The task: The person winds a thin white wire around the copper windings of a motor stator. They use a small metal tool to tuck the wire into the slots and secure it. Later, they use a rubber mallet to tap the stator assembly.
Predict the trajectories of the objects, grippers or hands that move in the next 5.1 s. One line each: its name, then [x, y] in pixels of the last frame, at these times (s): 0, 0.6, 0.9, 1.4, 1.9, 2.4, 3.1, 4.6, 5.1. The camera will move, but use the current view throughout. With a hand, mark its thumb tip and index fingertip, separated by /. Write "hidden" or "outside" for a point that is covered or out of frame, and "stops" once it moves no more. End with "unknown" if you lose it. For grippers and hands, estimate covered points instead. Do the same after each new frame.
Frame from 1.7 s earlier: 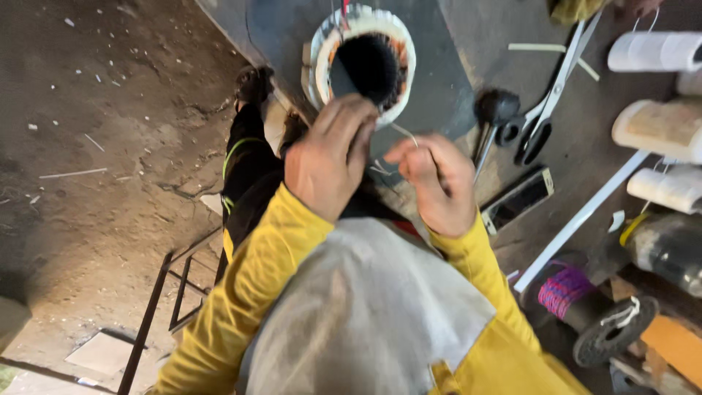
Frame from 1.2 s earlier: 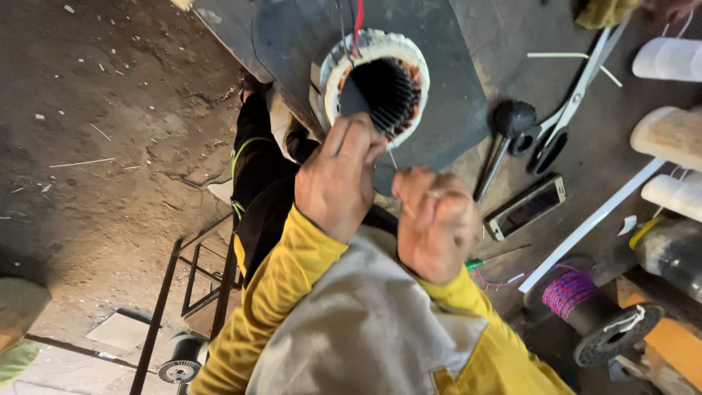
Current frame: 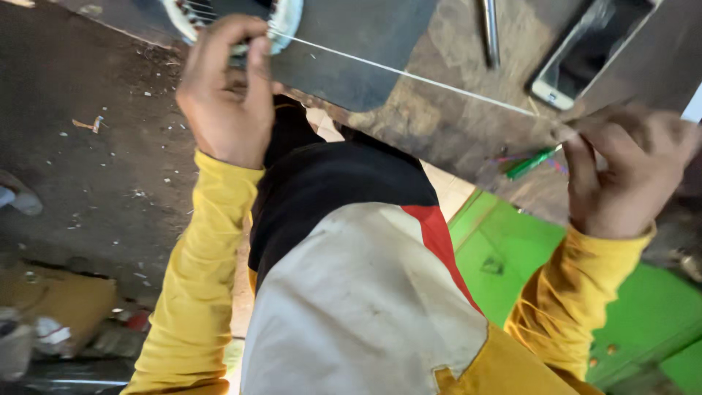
motor stator with copper windings: [233, 11] outside outside outside outside outside outside outside outside
thin white binding string: [406, 75] [337, 72] [348, 60] [304, 72] [366, 69] [373, 69] [348, 82] [295, 103] [257, 79]
left hand: [261, 39]/[260, 29] [279, 44]/[257, 27] [268, 49]/[256, 25] [254, 45]/[246, 20] [239, 49]/[239, 4] [238, 42]/[247, 7] [243, 47]/[253, 18] [238, 36]/[232, 13] [224, 60]/[220, 46]
right hand: [562, 132]/[572, 134] [362, 68]/[362, 57] [364, 60]/[368, 50] [299, 60]/[303, 42] [351, 65]/[358, 56] [359, 65]/[370, 63] [334, 68]/[347, 70] outside outside

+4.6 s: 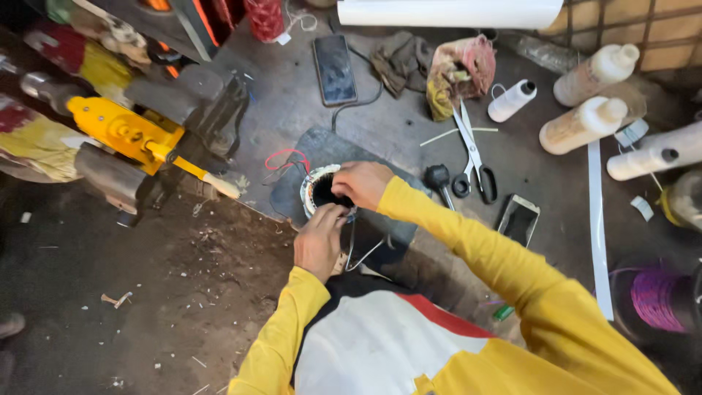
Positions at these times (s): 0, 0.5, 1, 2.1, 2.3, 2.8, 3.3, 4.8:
motor stator with copper windings: [327, 193] [325, 204] [325, 203] [324, 200] [326, 203] [323, 199] [321, 203] [324, 207]
thin white binding string: [356, 261] [344, 242] [385, 226] [343, 221] [346, 222] [355, 191] [345, 210] [349, 211]
left hand: [341, 222]/[342, 212] [326, 233]/[328, 226] [330, 234]/[329, 225] [337, 229]/[329, 223] [339, 230]/[331, 220] [340, 235]/[334, 223] [335, 236]/[335, 225] [348, 249]/[347, 232]
right hand: [339, 190]/[341, 190] [331, 201]/[326, 202] [457, 207]/[446, 201] [391, 200]/[382, 224] [402, 197]/[390, 220] [354, 200]/[353, 192] [358, 216]/[347, 211] [352, 223]/[344, 214]

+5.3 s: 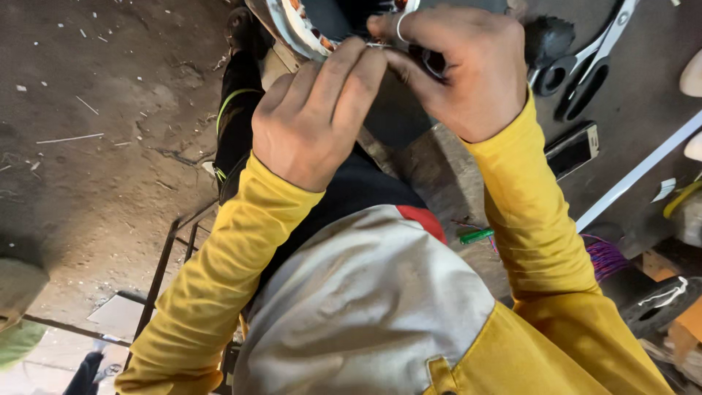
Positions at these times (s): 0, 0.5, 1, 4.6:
motor stator with copper windings: [335, 16] [343, 49] [353, 60] hidden
thin white binding string: [399, 29] [402, 48] [344, 72] hidden
left hand: [350, 87]/[371, 47] [340, 109]/[360, 88] [320, 81]/[322, 62] [311, 112]/[313, 110]
right hand: [397, 61]/[391, 32] [384, 62]/[401, 45] [382, 70]/[394, 63] unknown

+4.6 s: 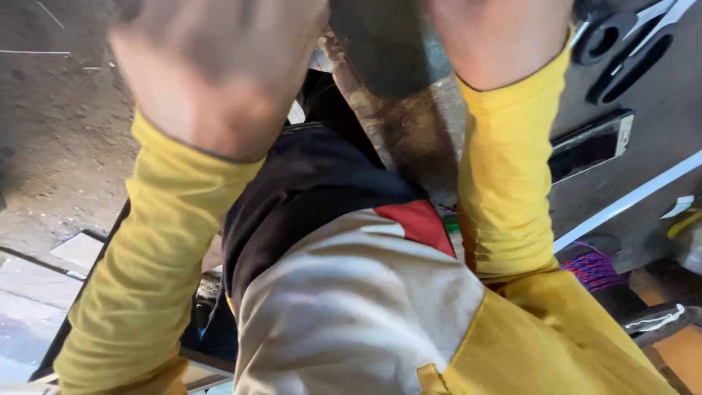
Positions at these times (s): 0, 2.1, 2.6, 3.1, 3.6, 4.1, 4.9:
thin white binding string: hidden hidden hidden hidden outside [394, 45] outside
left hand: [252, 14]/[254, 11] [252, 3]/outside [269, 12]/outside outside outside outside outside

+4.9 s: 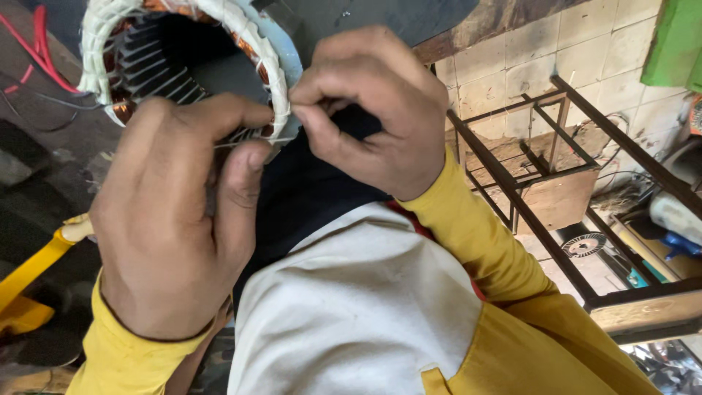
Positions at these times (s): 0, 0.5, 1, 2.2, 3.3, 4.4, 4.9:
motor stator with copper windings: [192, 66] [195, 55] [197, 64] [155, 74] [91, 62] stops
thin white binding string: [263, 140] [254, 137] [268, 136] [294, 101] hidden [260, 118] [247, 116]
left hand: [267, 146]/[249, 116] [276, 147]/[256, 111] [244, 131]/[227, 72] [237, 138]/[221, 125] [93, 172]/outside [232, 147]/[195, 109] [228, 127]/[213, 91]
right hand: [301, 108]/[307, 86] [301, 116]/[306, 95] [336, 116]/[347, 96] [345, 70]/[339, 75] [274, 127]/[218, 71] [283, 71]/[273, 75] [273, 119]/[258, 96]

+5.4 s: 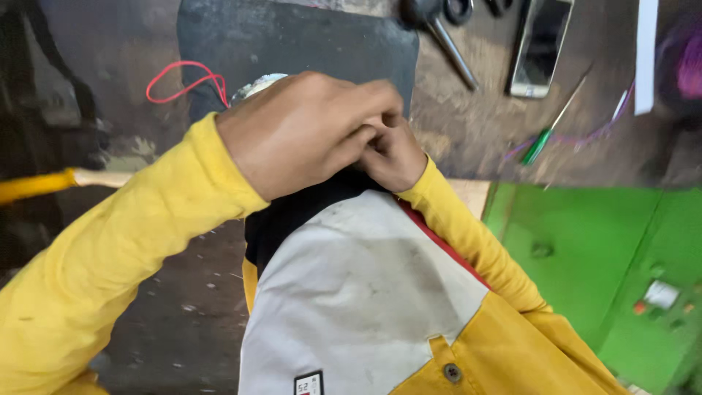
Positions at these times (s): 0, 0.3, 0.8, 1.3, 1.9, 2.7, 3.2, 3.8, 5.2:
motor stator with copper windings: [263, 90] [263, 90] [286, 127] [284, 122] [284, 122] [280, 124] [287, 93] stops
thin white binding string: [334, 139] [338, 135] [381, 180] [377, 179] [369, 166] [366, 165] [330, 140] [323, 142] [316, 128]
left hand: [372, 138]/[386, 115] [346, 102]/[352, 90] [523, 237]/[511, 241] [533, 243]/[514, 242] [559, 247]/[536, 244] [231, 145]/[201, 143] [291, 148]/[295, 147] [321, 168]/[322, 159] [291, 134]/[304, 119]
right hand: [349, 140]/[339, 125] [349, 106]/[343, 109] [351, 146]/[335, 124] [336, 140]/[320, 117] [344, 128]/[344, 130] [356, 153]/[357, 159] [345, 148]/[341, 153] [342, 154]/[338, 152] [332, 148]/[331, 132]

